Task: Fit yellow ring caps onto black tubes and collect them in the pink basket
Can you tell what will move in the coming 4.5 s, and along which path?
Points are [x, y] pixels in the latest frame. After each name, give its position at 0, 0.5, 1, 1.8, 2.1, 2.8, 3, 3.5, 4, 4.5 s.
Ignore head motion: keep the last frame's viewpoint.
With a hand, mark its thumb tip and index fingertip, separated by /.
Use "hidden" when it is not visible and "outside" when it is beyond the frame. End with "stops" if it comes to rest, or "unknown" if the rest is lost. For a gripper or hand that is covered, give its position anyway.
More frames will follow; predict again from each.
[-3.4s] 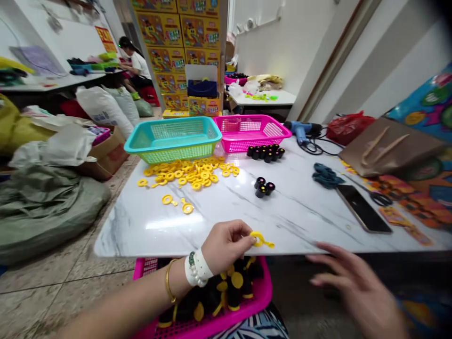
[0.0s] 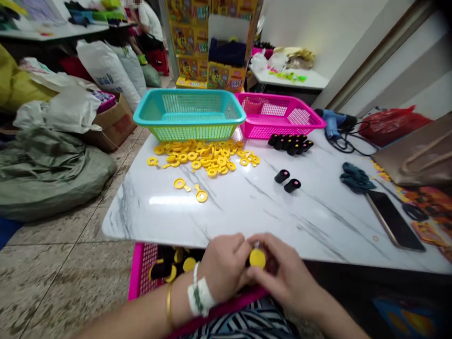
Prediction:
yellow ring cap: [201, 196] [202, 196] [275, 223] [281, 211] [278, 207] [278, 210] [279, 210] [278, 210] [279, 216] hidden
black tube with pink tip: [292, 186] [292, 186] [292, 186] [269, 207] [267, 208] [276, 216] [274, 215] [271, 214] hidden hidden
left hand: [266, 268]/[252, 251] [212, 211]/[209, 199] [272, 221]/[267, 226] [275, 215]/[273, 207] [276, 216]/[272, 212] [279, 203]/[275, 211] [282, 208]/[276, 207] [282, 217]/[278, 215] [284, 220]/[275, 209] [263, 288]/[262, 273]
right hand: [257, 264]/[250, 247] [274, 269]/[266, 261] [275, 223]/[270, 217] [286, 205]/[282, 203] [279, 200]/[283, 205] [277, 201]/[283, 206] [277, 203]/[283, 206] [277, 209]/[281, 206] [273, 206]/[281, 207] [268, 282]/[267, 283]

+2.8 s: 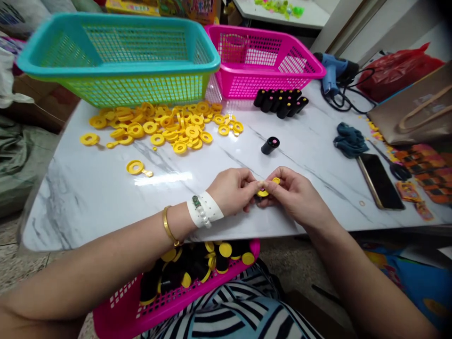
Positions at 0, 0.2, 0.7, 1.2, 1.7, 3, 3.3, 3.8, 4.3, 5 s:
yellow ring cap: [135, 168] [135, 168] [135, 168] [135, 168] [135, 168] [247, 215] [258, 200] [252, 193] [234, 189] [236, 188]
black tube with pink tip: [270, 145] [270, 145] [270, 145] [270, 145] [270, 145] [270, 145] [234, 179] [244, 187] [237, 189] [235, 192]
left hand: [264, 183]/[259, 192] [267, 189]/[261, 186] [267, 199]/[263, 195] [269, 201]/[260, 188] [246, 278]/[245, 261] [237, 232]/[228, 207] [236, 193]/[233, 172] [238, 197]/[237, 186] [234, 196]/[228, 191] [233, 184]/[235, 194]
right hand: [261, 181]/[268, 185] [262, 183]/[269, 185] [262, 191]/[267, 185] [256, 188]/[266, 186] [251, 273]/[250, 272] [248, 221]/[242, 217] [257, 207]/[252, 198] [251, 195]/[253, 191] [234, 185]/[241, 185] [230, 181]/[237, 177]

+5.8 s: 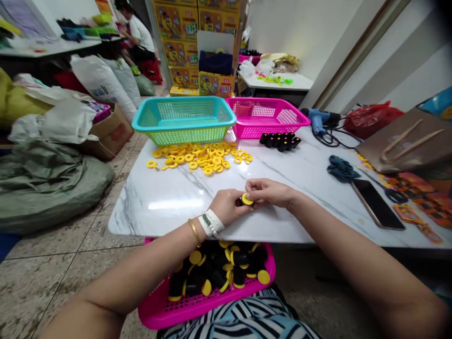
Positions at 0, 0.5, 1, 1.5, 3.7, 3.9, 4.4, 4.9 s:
yellow ring cap: [247, 199] [268, 220] hidden hidden hidden hidden hidden hidden
black tube with pink tip: [239, 202] [260, 219] hidden hidden hidden hidden hidden hidden
pink basket of capped tubes: [210, 276] [210, 276] [210, 276] [207, 264] hidden hidden hidden hidden
left hand: [252, 204]/[248, 201] [255, 227]/[261, 206] [225, 242]/[236, 229] unknown
right hand: [243, 194]/[251, 191] [265, 229]/[269, 219] [281, 255]/[282, 244] [262, 247]/[258, 247] [300, 122]/[299, 121] [292, 124]/[291, 123] [283, 128]/[283, 127] [282, 128]/[281, 130]

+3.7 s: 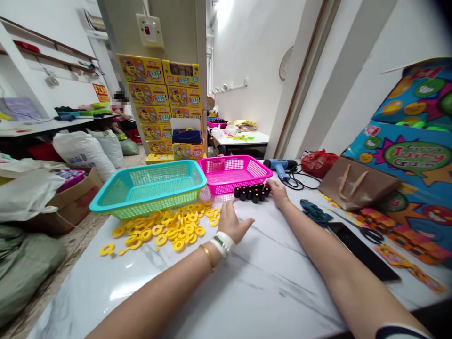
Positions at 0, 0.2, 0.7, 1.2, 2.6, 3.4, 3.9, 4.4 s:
bunch of black tubes: [252, 193] [252, 193] [253, 194] [253, 192] [252, 201] [244, 263] [249, 260] [247, 256]
left hand: [250, 219]/[237, 200] [254, 208]/[236, 191] [262, 206]/[242, 189] [262, 203]/[243, 188] [266, 211]/[251, 194] [261, 290]/[240, 244] [268, 290]/[243, 244] [265, 286]/[236, 233]
right hand: [268, 178]/[267, 177] [261, 180]/[261, 179] [255, 184]/[255, 183] [253, 185]/[254, 186] [250, 194]/[249, 192] [243, 254]/[236, 240] [246, 260]/[242, 232] [245, 259]/[241, 235]

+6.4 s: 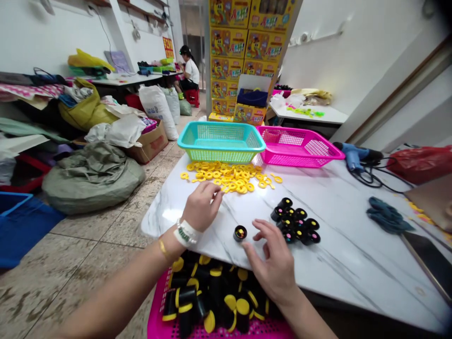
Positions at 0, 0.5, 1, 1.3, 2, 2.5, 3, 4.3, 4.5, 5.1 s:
black tube with yellow tip: [240, 234] [240, 234] [236, 241] [237, 244] [240, 252] [237, 248] [254, 311] hidden hidden hidden
yellow ring cap: [220, 191] [250, 240] [243, 238] [244, 235] [245, 247] [244, 244] [262, 311] hidden hidden hidden
yellow ring cap: hidden hidden hidden hidden hidden hidden hidden [304, 282] [307, 279] [263, 246]
black tube with pink tip: [286, 237] [286, 237] [286, 237] [286, 237] [286, 237] [286, 237] [286, 237] [286, 237] [288, 236] [256, 246]
left hand: [223, 194]/[223, 195] [240, 240]/[243, 221] [242, 247]/[246, 242] [244, 235]/[246, 239] [245, 253]/[248, 240] [245, 253]/[244, 249] [258, 327]/[257, 310] [297, 250]/[280, 231] [284, 245]/[280, 236] [267, 253]/[263, 245]
right hand: [250, 244]/[254, 224] [251, 238]/[252, 246] [243, 234]/[250, 238] [244, 234]/[250, 237] [241, 237]/[242, 235] [241, 240]/[242, 237] [261, 306]/[255, 299] [306, 285]/[295, 278] [309, 279]/[297, 272] [270, 244]/[264, 236]

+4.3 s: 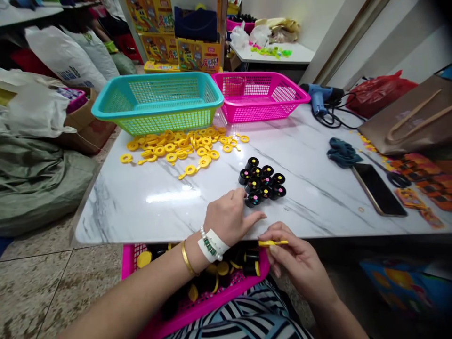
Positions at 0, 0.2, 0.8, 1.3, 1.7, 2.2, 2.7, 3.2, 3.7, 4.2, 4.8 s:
yellow ring cap: [269, 243] [272, 240] [226, 221] [229, 221] [233, 220] [232, 217] [232, 221] [232, 220] [231, 224] hidden hidden
black tube with pink tip: [252, 200] [253, 201] [220, 222] [222, 224] [226, 223] [223, 221] [226, 229] [224, 224] [223, 229] hidden hidden
left hand: [263, 212]/[247, 197] [251, 210]/[247, 203] [233, 225]/[230, 217] [232, 225]/[229, 219] [235, 227]/[229, 219] [235, 224]/[237, 223] [235, 211]/[240, 230] [238, 231]/[236, 227] [235, 238]/[230, 226] [201, 200]/[194, 188] [244, 232]/[247, 229]
right hand: [270, 245]/[261, 242] [273, 238]/[262, 235] [233, 217]/[227, 211] [229, 212]/[224, 207] [230, 209]/[227, 206] [230, 210]/[227, 208] [229, 208]/[225, 207] [237, 200]/[223, 209] [228, 228]/[221, 214] [237, 258]/[228, 237] [244, 230]/[240, 228]

